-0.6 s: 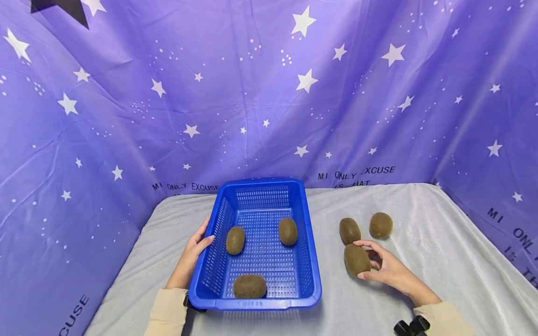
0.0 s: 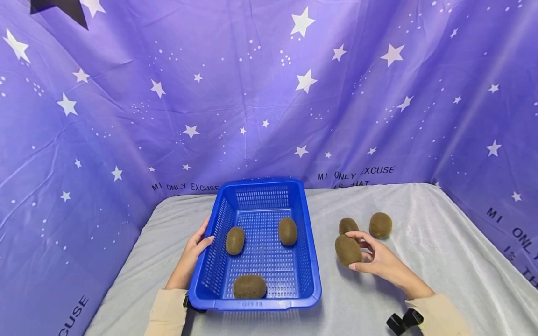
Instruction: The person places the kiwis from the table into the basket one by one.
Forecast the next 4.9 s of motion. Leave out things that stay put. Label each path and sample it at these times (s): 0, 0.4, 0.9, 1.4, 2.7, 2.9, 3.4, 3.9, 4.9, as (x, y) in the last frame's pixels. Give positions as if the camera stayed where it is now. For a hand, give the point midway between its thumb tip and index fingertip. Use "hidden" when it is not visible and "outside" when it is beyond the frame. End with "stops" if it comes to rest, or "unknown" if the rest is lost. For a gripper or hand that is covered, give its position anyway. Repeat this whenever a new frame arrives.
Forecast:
brown kiwi: (349, 251) (342, 242) (332, 235) (320, 230) (296, 237) (296, 238) (295, 241) (273, 261) (273, 261)
right hand: (353, 251) (347, 242) (338, 235) (325, 230) (300, 236) (299, 237) (298, 239) (300, 240) (334, 226)

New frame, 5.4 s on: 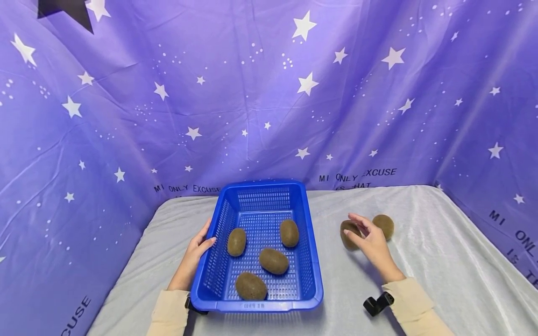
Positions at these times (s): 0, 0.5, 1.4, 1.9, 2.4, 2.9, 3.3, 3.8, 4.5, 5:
brown kiwi: (350, 234) (351, 233) (351, 232) (352, 232) (349, 228) (337, 222) (328, 221) (317, 224) (303, 229) (297, 233)
right hand: (352, 224) (355, 228) (355, 232) (356, 232) (352, 227) (339, 222) (331, 220) (318, 224) (304, 229) (298, 233)

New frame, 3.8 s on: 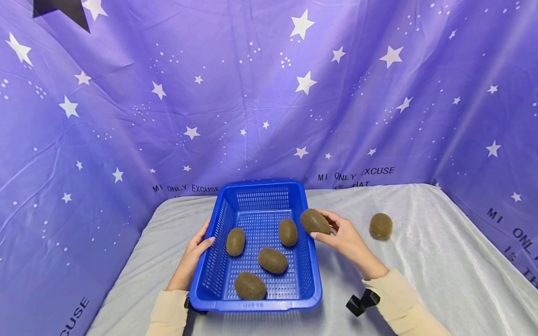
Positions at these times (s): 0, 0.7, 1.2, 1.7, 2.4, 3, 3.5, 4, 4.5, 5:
brown kiwi: (315, 223) (302, 229) (295, 233) (294, 233) (289, 258) stops
right hand: (317, 223) (303, 228) (297, 232) (295, 232) (296, 232) (326, 225) (351, 219) (373, 215) (387, 213) (388, 217)

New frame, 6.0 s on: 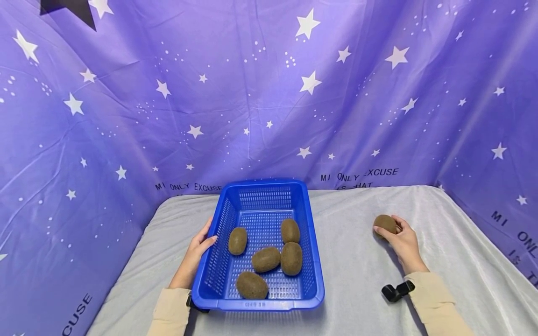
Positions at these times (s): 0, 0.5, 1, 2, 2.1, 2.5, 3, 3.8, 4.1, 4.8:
brown kiwi: (385, 226) (379, 222) (367, 218) (341, 224) (338, 224) (329, 227) (316, 234) (301, 251) (300, 254) (279, 284)
right hand: (390, 221) (385, 217) (372, 213) (343, 220) (340, 220) (331, 223) (318, 230) (301, 247) stops

